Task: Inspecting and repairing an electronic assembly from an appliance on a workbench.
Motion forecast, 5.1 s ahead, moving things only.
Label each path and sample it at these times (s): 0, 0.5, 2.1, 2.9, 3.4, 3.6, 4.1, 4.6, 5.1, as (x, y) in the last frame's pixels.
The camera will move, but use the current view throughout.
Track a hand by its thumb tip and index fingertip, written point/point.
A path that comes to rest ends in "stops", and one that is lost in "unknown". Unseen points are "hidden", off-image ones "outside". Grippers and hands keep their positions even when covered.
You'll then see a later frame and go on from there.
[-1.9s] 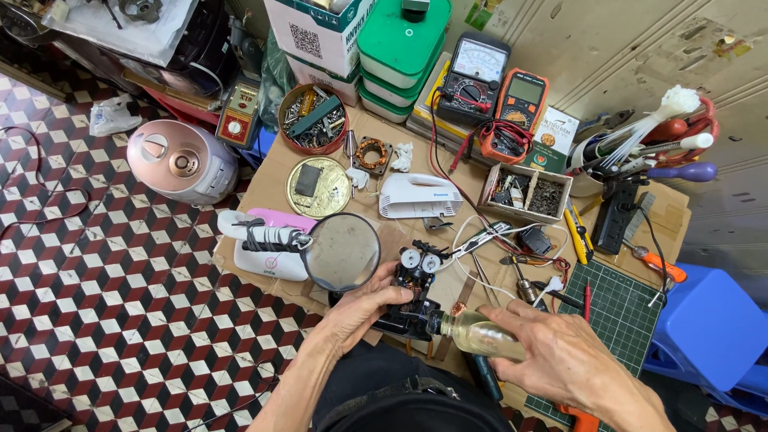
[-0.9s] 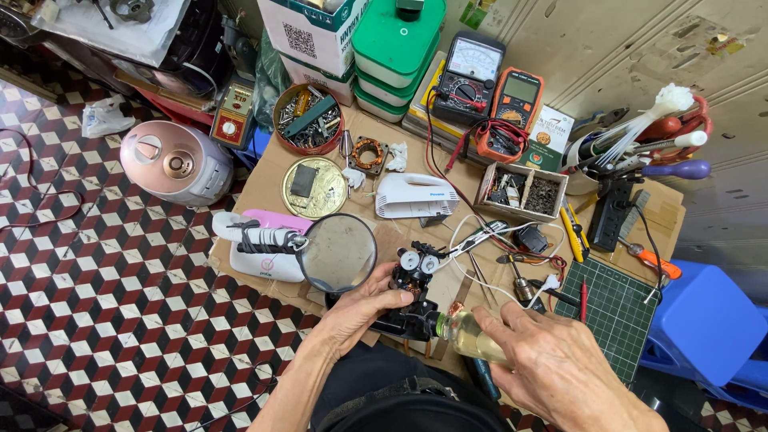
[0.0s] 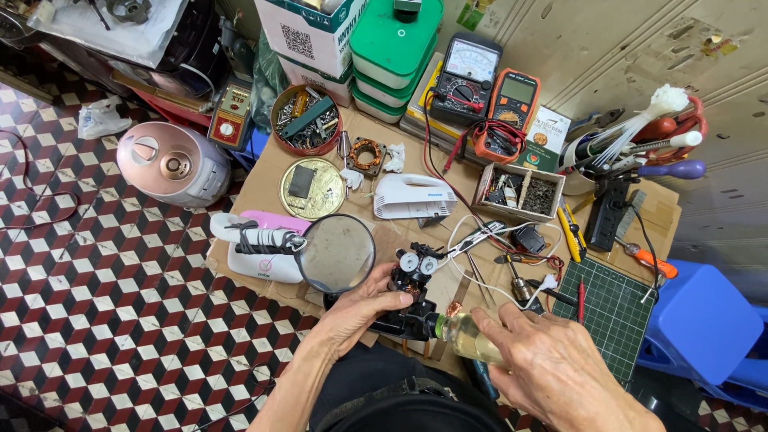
small clear bottle of yellowish oil: (473, 337) (470, 334) (372, 103) (361, 113) stops
right hand: (497, 371)/(477, 312) (495, 368)/(474, 308) (359, 113)/(373, 97) (457, 245)/(446, 240) (435, 256)/(434, 240) (420, 252)/(436, 243) (423, 239)/(420, 236) (448, 238)/(444, 234) (459, 230)/(435, 230)

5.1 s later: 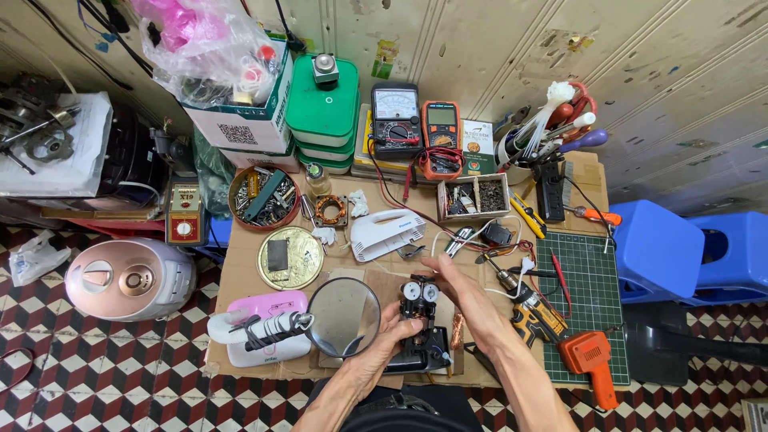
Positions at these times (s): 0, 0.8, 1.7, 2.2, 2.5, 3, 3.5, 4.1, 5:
black hand mixer motor assembly with white gears: (419, 320) (415, 320) (415, 322) (415, 321) (415, 321) (413, 321) (419, 322) (436, 323) (442, 319)
left hand: (416, 324)/(401, 307) (413, 321)/(406, 304) (413, 325)/(411, 303) (412, 323)/(406, 305) (413, 324)/(406, 306) (407, 321)/(403, 306) (404, 313)/(419, 307) (397, 331)/(406, 305) (427, 363)/(427, 340)
right hand: (446, 259)/(422, 263) (444, 253)/(417, 260) (427, 243)/(395, 262) (476, 260)/(447, 268) (455, 259)/(429, 264) (496, 306)/(469, 296) (446, 334)/(445, 318) (453, 328)/(453, 306) (455, 331)/(456, 305)

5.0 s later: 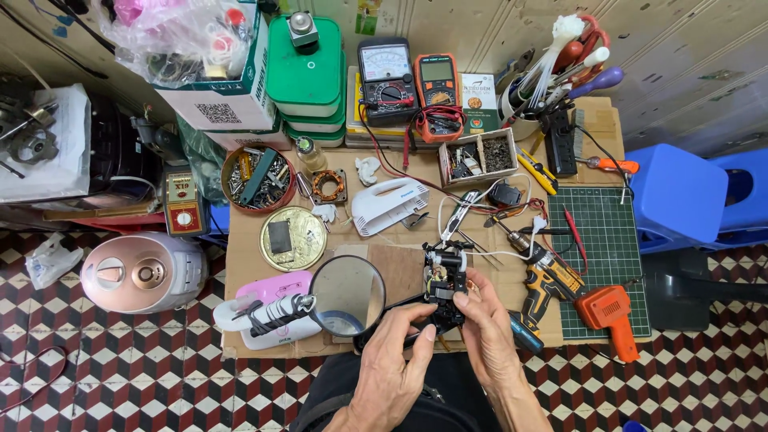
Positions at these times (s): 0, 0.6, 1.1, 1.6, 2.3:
left hand: (430, 332)/(429, 309) (436, 328)/(426, 303) (424, 324)/(418, 308) (427, 318)/(420, 287) (453, 318)/(437, 277)
right hand: (459, 297)/(460, 270) (460, 299)/(460, 269) (472, 291)/(456, 268) (472, 298)/(456, 277) (483, 291)/(464, 280)

